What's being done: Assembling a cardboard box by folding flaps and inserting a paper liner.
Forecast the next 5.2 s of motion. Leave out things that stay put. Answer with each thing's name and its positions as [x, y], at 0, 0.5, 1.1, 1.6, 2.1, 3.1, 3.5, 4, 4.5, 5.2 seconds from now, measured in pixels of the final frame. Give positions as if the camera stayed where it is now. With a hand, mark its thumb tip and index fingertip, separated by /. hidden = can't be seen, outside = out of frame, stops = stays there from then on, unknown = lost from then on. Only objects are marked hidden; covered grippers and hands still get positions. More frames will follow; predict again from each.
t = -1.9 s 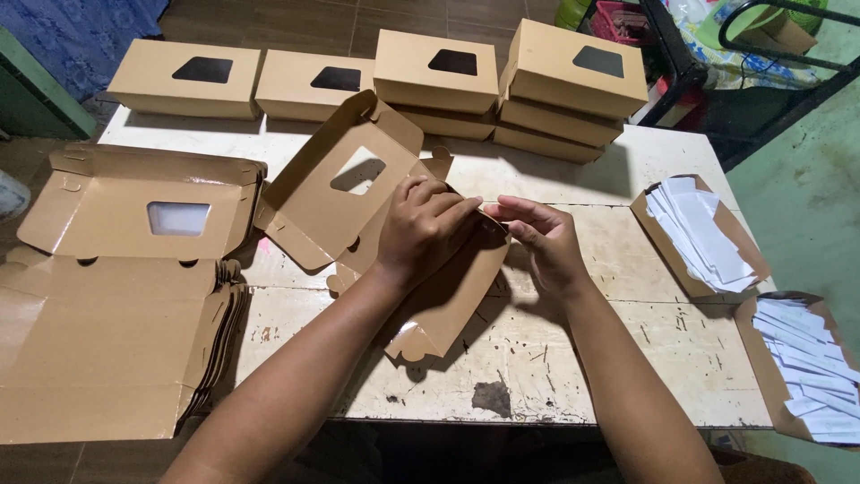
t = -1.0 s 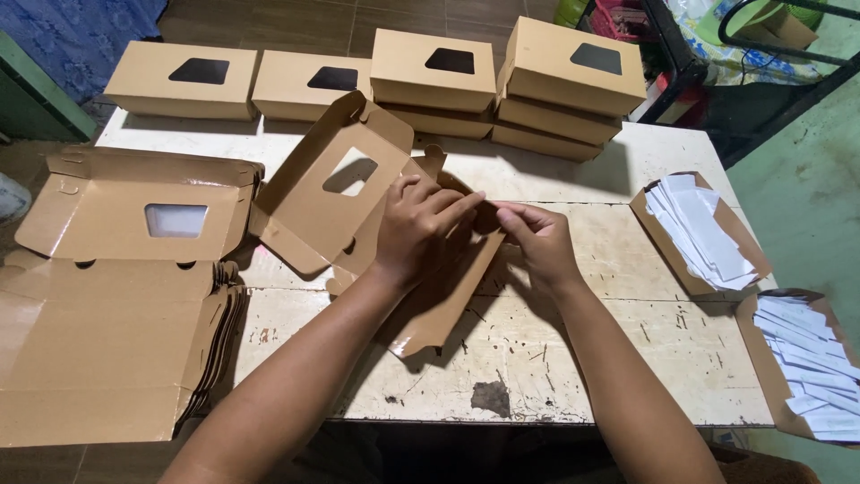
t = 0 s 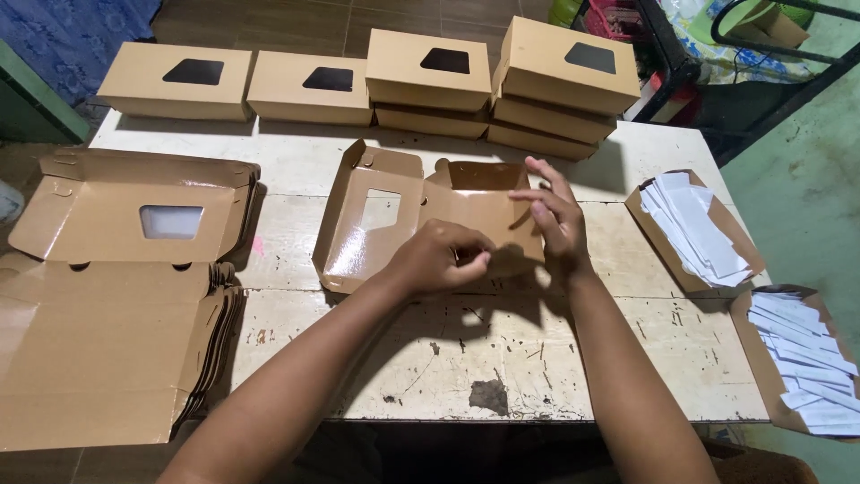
brown cardboard box with window lid: [427, 222] [420, 216] [415, 217] [415, 216] [414, 216] [394, 178] [437, 112] [419, 118] [465, 138] [537, 246]
left hand: [489, 260]/[495, 255] [474, 227]/[479, 226] [477, 240]/[481, 245] [476, 240]/[483, 247] [479, 247]/[487, 241] [538, 316]/[537, 311] [478, 231]/[473, 237] [401, 196]/[400, 178] [429, 198]/[440, 226] [465, 246]/[487, 187]
right hand: [533, 202]/[509, 195] [524, 240]/[524, 245] [489, 242]/[517, 245] [490, 248]/[501, 225] [480, 239]/[486, 214] [499, 227]/[498, 221] [536, 201]/[545, 199] [472, 250]/[471, 243] [468, 242]/[471, 236] [468, 253]/[475, 247]

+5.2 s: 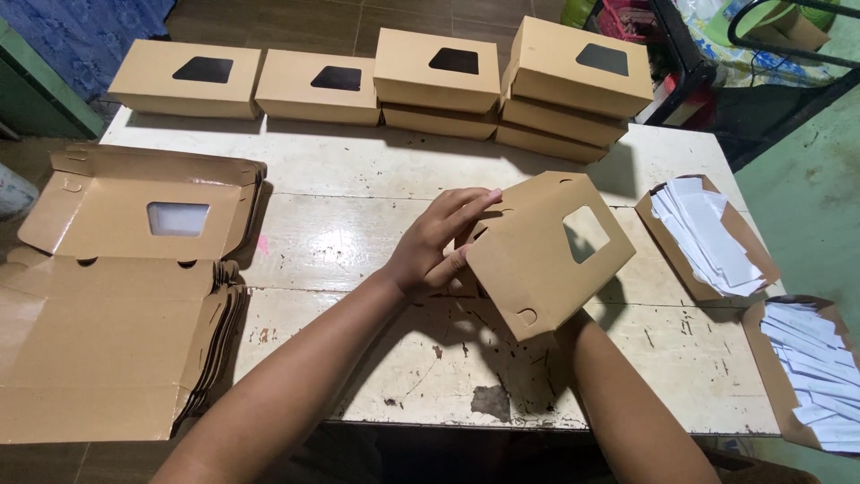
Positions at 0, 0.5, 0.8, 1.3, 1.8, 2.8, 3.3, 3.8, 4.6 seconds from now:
brown cardboard box with window lid: [544, 253] [545, 249] [546, 246] [550, 244] [551, 219] [528, 180] [530, 177] [504, 173] [470, 162]
left hand: [471, 252]/[494, 192] [480, 238]/[497, 198] [476, 233]/[495, 198] [477, 232]/[494, 194] [474, 220]/[476, 201] [469, 205]/[456, 236] [471, 208]/[461, 233] [450, 194]/[436, 226] [422, 192]/[429, 180]
right hand: [474, 258]/[480, 252] [509, 276]/[515, 274] [511, 279]/[518, 279] [489, 247]/[499, 250] [490, 240]/[503, 246] [482, 239]/[482, 226] [483, 242]/[481, 237] [475, 273]/[462, 224] [485, 244]/[489, 212]

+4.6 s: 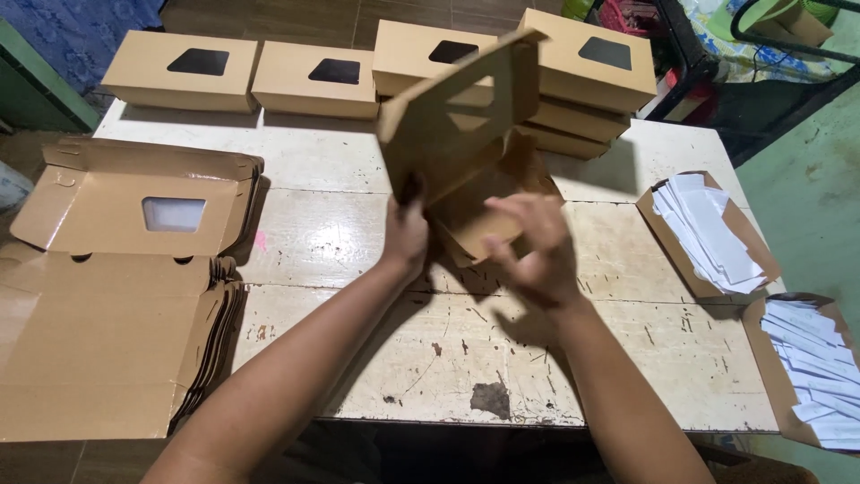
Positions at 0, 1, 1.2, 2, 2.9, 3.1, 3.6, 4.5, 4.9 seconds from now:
brown cardboard box with window lid: [470, 155] [454, 180] [452, 181] [435, 172] [434, 171] [442, 166] [444, 164] [469, 182] [420, 184]
left hand: [421, 186]/[428, 173] [382, 144]/[386, 161] [388, 148]/[357, 108] [491, 238]/[475, 229] [484, 232]/[468, 234] [489, 238]/[474, 238] [480, 236]/[464, 236] [502, 268]/[483, 255] [487, 222]/[468, 222]
right hand: [485, 238]/[489, 206] [528, 208]/[514, 200] [520, 212]/[508, 200] [486, 233]/[484, 213] [488, 231]/[485, 205] [489, 232]/[489, 210] [482, 237]/[486, 215] [553, 192]/[533, 197] [506, 210]/[502, 200]

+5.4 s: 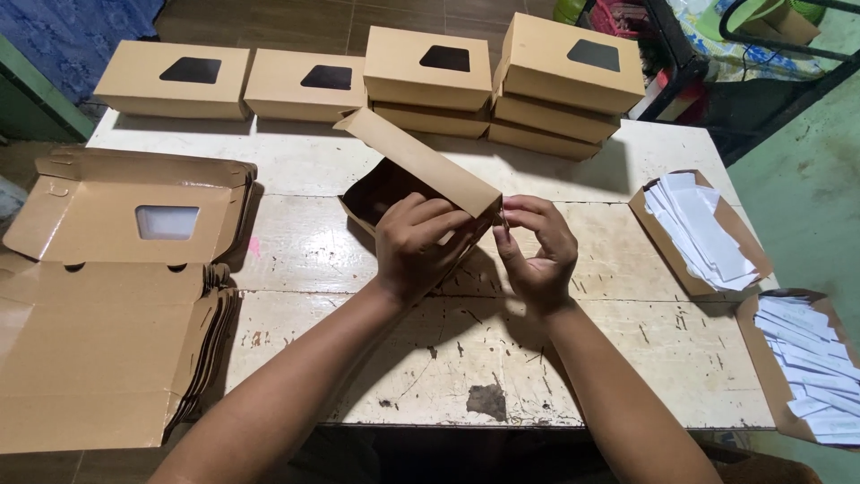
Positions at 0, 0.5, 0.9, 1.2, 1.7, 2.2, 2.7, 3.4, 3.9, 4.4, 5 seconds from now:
brown cardboard box with window lid: [417, 188] [417, 189] [417, 192] [412, 205] [481, 208] [491, 219] [508, 223] [529, 224] [531, 222] [534, 222] [535, 228]
left hand: [475, 217]/[471, 223] [475, 222]/[477, 224] [472, 238]/[481, 232] [473, 255]/[489, 237] [448, 227]/[452, 182] [419, 184]/[417, 186] [444, 204]/[435, 203] [462, 230]/[463, 218] [469, 225]/[467, 219] [480, 230]/[474, 220] [480, 238]/[490, 228]
right hand: [496, 224]/[504, 215] [489, 230]/[500, 220] [484, 235]/[496, 221] [485, 237]/[510, 218] [567, 192]/[597, 186] [553, 206]/[591, 164] [496, 252]/[502, 249] [493, 231]/[498, 231] [490, 230]/[493, 234] [495, 229]/[499, 230] [492, 232]/[503, 238]

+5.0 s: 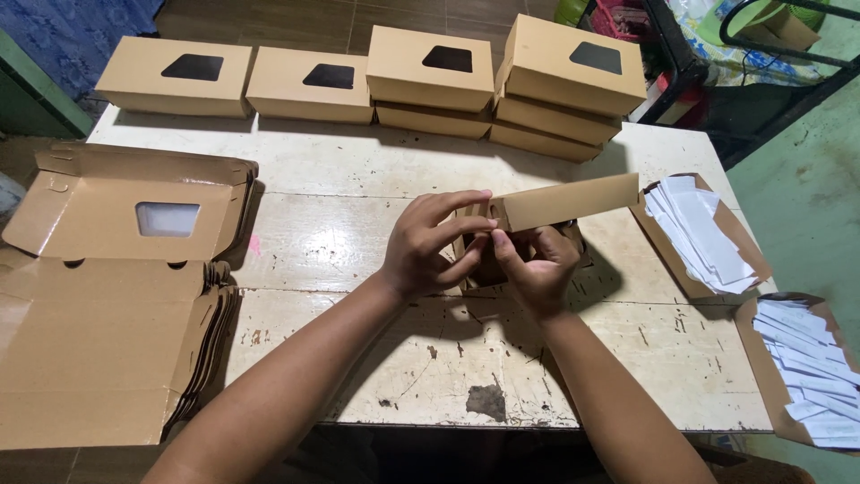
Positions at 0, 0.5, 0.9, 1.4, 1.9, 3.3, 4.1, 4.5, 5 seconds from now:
brown cardboard box with window lid: [537, 229] [526, 228] [497, 224] [473, 237] [479, 222] [463, 229] [445, 233] stops
left hand: [483, 238]/[492, 228] [468, 220]/[460, 191] [427, 197]/[426, 156] [384, 180]/[399, 154] [416, 202]/[402, 129] [396, 205]/[400, 204] [397, 202]/[390, 207] [401, 206]/[387, 207] [395, 209]/[387, 207]
right hand: [494, 232]/[505, 238] [498, 240]/[489, 230] [604, 197]/[629, 170] [547, 220]/[516, 188] [503, 225]/[512, 221] [661, 182]/[641, 137] [697, 211]/[685, 231] [714, 218]/[719, 236] [697, 209]/[687, 216]

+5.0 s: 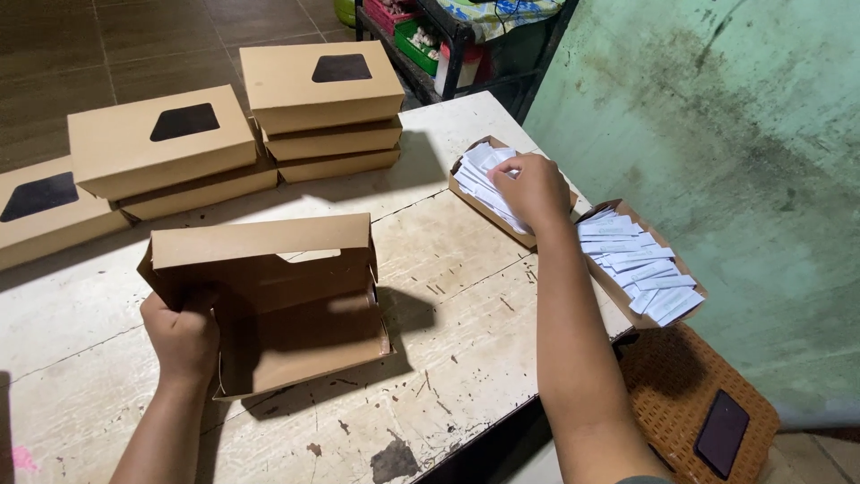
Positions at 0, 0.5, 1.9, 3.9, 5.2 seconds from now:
brown cardboard box with window lid: [275, 304] [281, 301] [309, 269] [307, 291] [313, 265]
white paper liner sheet: [500, 177] [543, 132] [292, 345] [313, 327] [313, 327]
narrow folded white paper strip: hidden hidden hidden [605, 204] [353, 292]
left hand: [201, 313]/[184, 320] [210, 308]/[210, 317] [212, 275]/[220, 298] [251, 258]/[283, 293] [239, 274]/[241, 264]
right hand: [493, 173]/[491, 181] [575, 122]/[571, 121] [318, 418]/[305, 372] [604, 202]/[597, 198] [354, 254]/[357, 248]

